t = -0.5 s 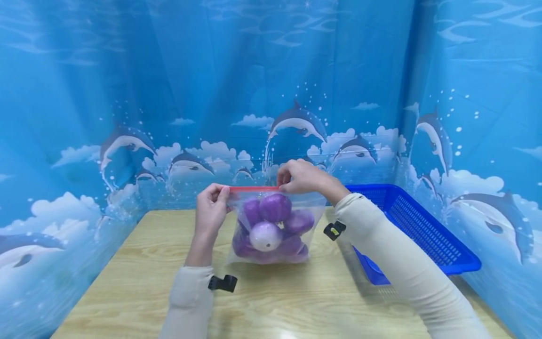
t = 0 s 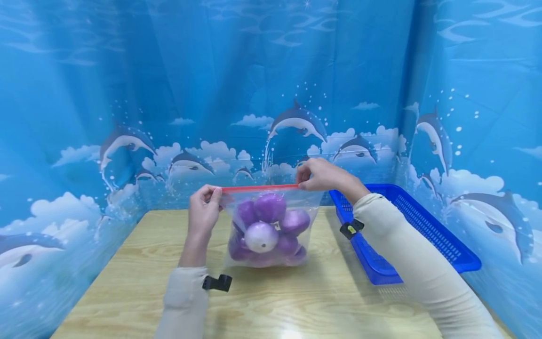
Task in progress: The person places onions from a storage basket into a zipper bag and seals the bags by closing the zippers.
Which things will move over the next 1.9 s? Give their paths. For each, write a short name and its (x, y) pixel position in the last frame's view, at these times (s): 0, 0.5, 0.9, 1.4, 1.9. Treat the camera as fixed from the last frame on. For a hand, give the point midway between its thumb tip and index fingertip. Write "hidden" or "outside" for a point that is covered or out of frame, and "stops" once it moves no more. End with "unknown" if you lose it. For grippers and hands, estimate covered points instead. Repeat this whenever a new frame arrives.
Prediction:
left hand: (221, 190) (215, 192) (218, 191) (233, 207) (237, 212)
right hand: (298, 188) (311, 187) (306, 188) (301, 191) (289, 210)

